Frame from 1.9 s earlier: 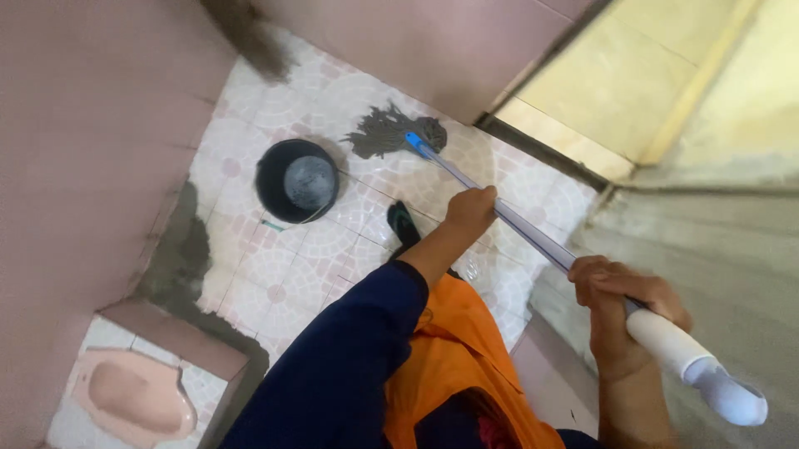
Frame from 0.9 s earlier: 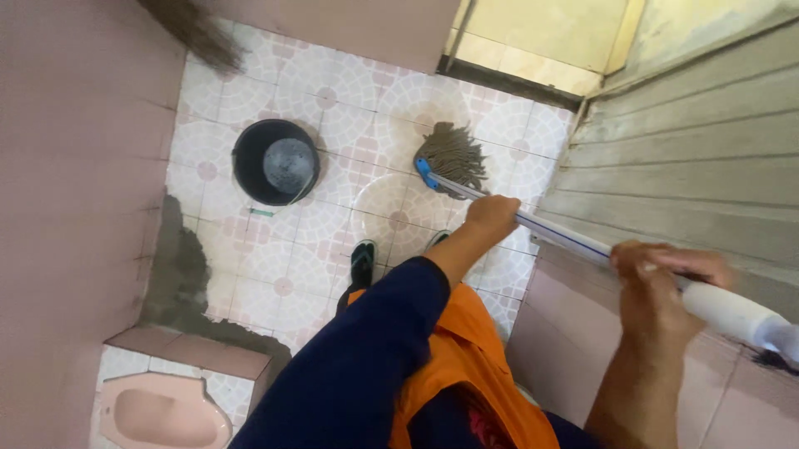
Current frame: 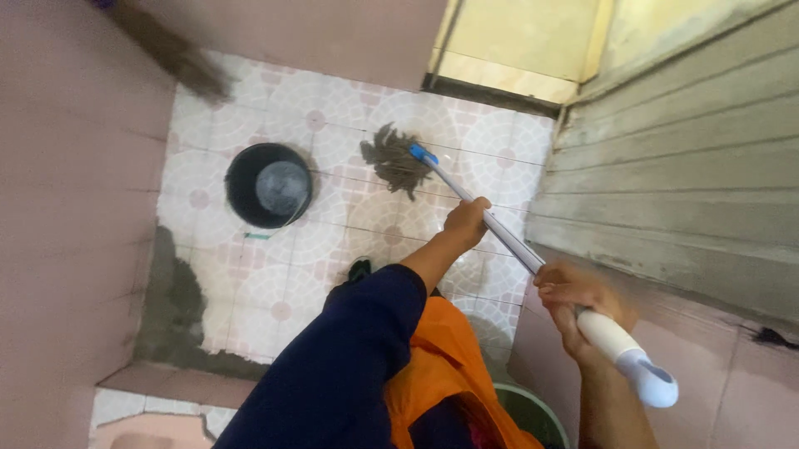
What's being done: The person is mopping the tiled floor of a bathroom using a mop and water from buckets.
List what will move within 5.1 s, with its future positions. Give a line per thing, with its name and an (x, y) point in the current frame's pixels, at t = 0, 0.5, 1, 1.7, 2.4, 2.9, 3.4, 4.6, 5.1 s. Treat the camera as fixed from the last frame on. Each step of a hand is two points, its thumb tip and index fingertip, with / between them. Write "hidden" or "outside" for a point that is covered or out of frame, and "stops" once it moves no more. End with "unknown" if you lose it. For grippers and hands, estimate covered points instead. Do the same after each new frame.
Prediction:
string mop with long handle: (491, 221) (601, 178) (609, 198) (414, 250) (483, 322) (542, 246) (579, 250) (514, 378) (454, 325)
left hand: (491, 220)/(487, 205) (579, 189)/(582, 173) (598, 213)/(593, 203) (417, 243)/(414, 232) (473, 302)/(483, 297) (534, 219)/(534, 223) (550, 237)/(556, 237) (499, 357)/(508, 352) (451, 301)/(459, 296)
right hand: (553, 297)/(551, 293) (703, 228)/(696, 232) (762, 219)/(764, 228) (483, 292)/(482, 292) (495, 412)/(496, 415) (529, 307)/(539, 308) (585, 315)/(602, 316) outside (484, 440)/(490, 438)

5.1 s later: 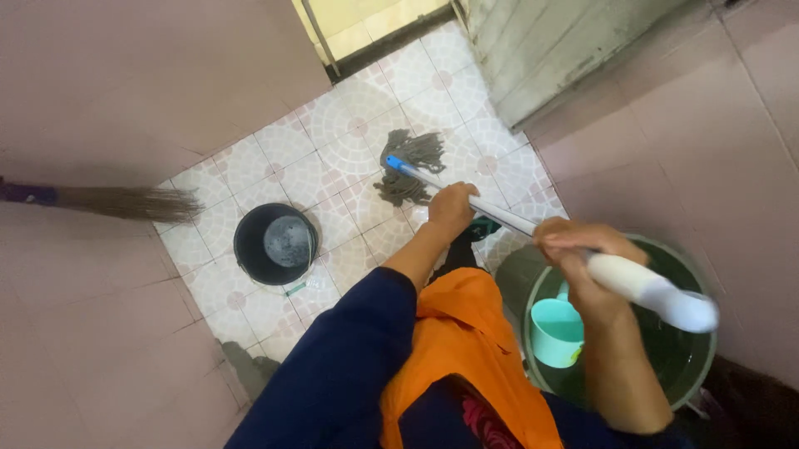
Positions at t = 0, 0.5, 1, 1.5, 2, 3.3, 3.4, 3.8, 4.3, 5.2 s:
string mop with long handle: (479, 205) (543, 182) (524, 168) (552, 58) (500, 30) (521, 25) (516, 42) (462, 133) (421, 203) (343, 99)
left hand: (474, 204)/(477, 195) (540, 182)/(546, 173) (510, 179)/(517, 167) (529, 85)/(531, 78) (489, 61)/(482, 60) (520, 47)/(520, 40) (516, 62)/(517, 55) (467, 140)/(462, 137) (423, 202)/(418, 193) (362, 101)/(358, 94)
right hand: (556, 245)/(558, 239) (675, 304)/(667, 291) (575, 202)/(574, 196) (628, 48)/(627, 51) outside outside outside (545, 57)/(548, 60) (474, 144)/(473, 141) (378, 66)/(374, 57)

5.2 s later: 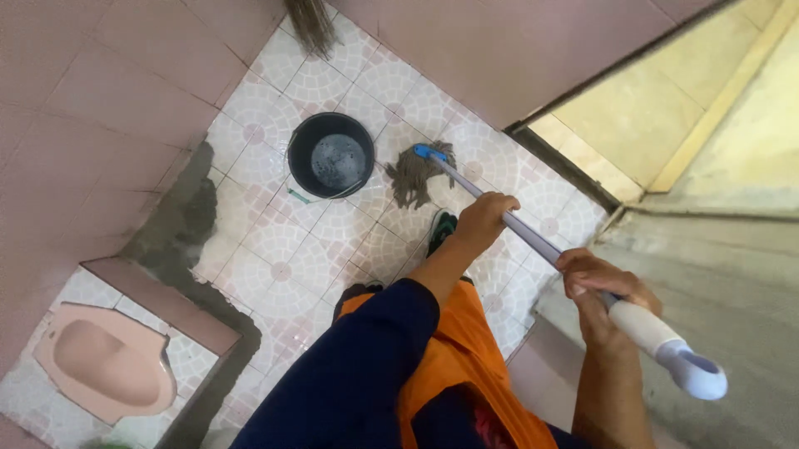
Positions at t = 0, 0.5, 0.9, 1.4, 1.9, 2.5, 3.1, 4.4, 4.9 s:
string mop with long handle: (512, 221) (498, 98) (493, 91) (607, 184) (582, 278) (568, 237) (556, 100) (352, 329) (340, 274)
left hand: (511, 216)/(516, 209) (477, 117)/(486, 99) (477, 100)/(476, 88) (593, 188)/(593, 179) (570, 267)/(563, 260) (541, 227)/(541, 218) (537, 107)/(530, 92) (361, 295)/(352, 291) (335, 241)/(340, 239)
right hand: (572, 288)/(579, 283) (572, 114)/(579, 112) (558, 121)/(565, 115) (725, 220)/(728, 223) (692, 333)/(703, 335) (676, 285)/(685, 280) (688, 48)/(699, 46) (386, 345)/(377, 348) (370, 311)/(368, 314)

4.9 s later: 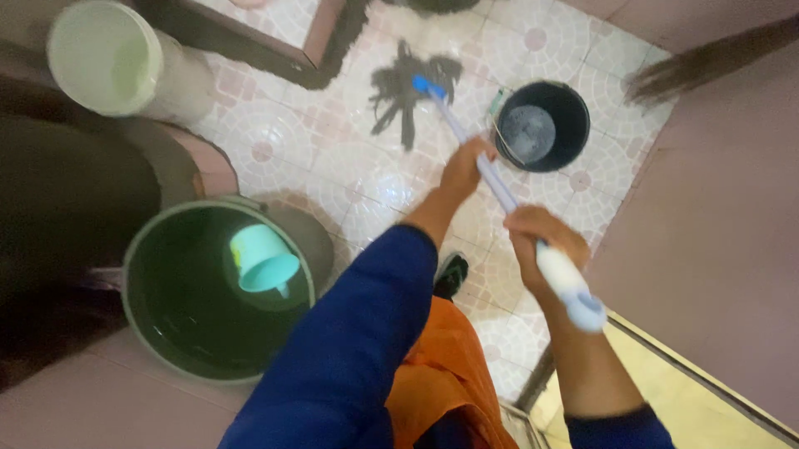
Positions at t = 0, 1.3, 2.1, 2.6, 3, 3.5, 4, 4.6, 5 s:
string mop with long handle: (488, 171) (510, 76) (292, 98) (362, 105) (482, 125) (436, 170) (310, 152) (221, 78) (216, 44)
left hand: (489, 154)/(490, 158) (501, 93)/(507, 75) (310, 107)/(307, 104) (386, 96)/(380, 106) (486, 117)/(483, 114) (445, 162)/(438, 158) (329, 139)/(327, 143) (261, 68)/(268, 89) (256, 39)/(252, 43)
right hand: (513, 220)/(517, 220) (599, 82)/(602, 82) (330, 73)/(326, 65) (397, 66)/(395, 65) (550, 116)/(550, 116) (510, 160)/(511, 155) (335, 142)/(327, 134) outside outside

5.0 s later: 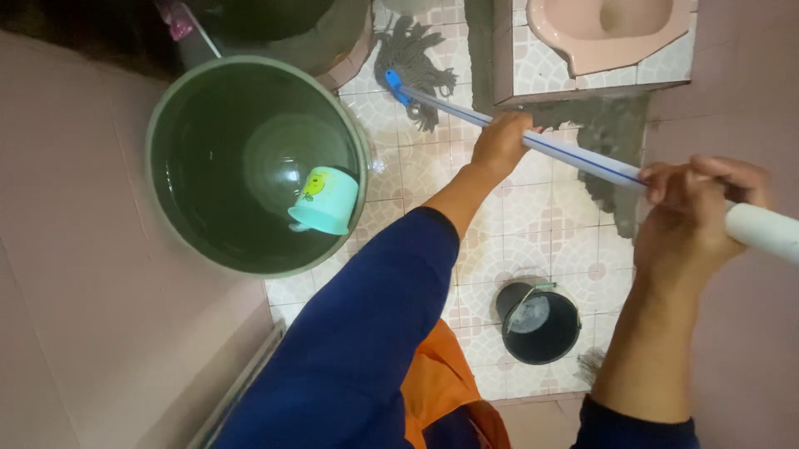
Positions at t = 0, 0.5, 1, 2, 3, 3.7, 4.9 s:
string mop with long handle: (533, 140) (515, 199) (614, 297) (452, 377) (382, 432) (497, 352) (522, 334)
left hand: (534, 135)/(529, 133) (513, 193)/(505, 181) (611, 271)/(591, 268) (452, 336)/(447, 329) (401, 373)/(385, 364) (492, 301)/(483, 295) (523, 300)/(514, 291)
right hand: (684, 176)/(690, 178) (674, 221)/(679, 220) (784, 386)/(787, 384) (546, 445)/(553, 444) outside outside (682, 386)/(693, 387)

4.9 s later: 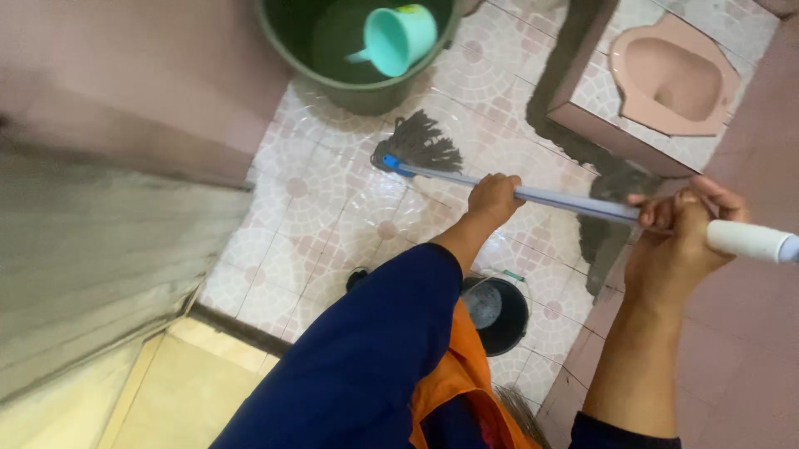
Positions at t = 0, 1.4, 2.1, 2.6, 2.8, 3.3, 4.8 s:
string mop with long handle: (524, 193) (448, 226) (631, 204) (558, 266) (498, 276) (424, 312) (596, 310)
left hand: (523, 201)/(519, 191) (455, 223)/(448, 218) (618, 212)/(617, 202) (557, 268)/(549, 260) (504, 270)/(494, 255) (432, 299)/(423, 286) (587, 311)/(582, 295)
right hand: (683, 201)/(698, 193) (552, 239)/(553, 240) (788, 245)/(782, 236) (729, 304)/(749, 300) (641, 304)/(659, 297) (531, 336)/(540, 329) (775, 384)/(782, 378)

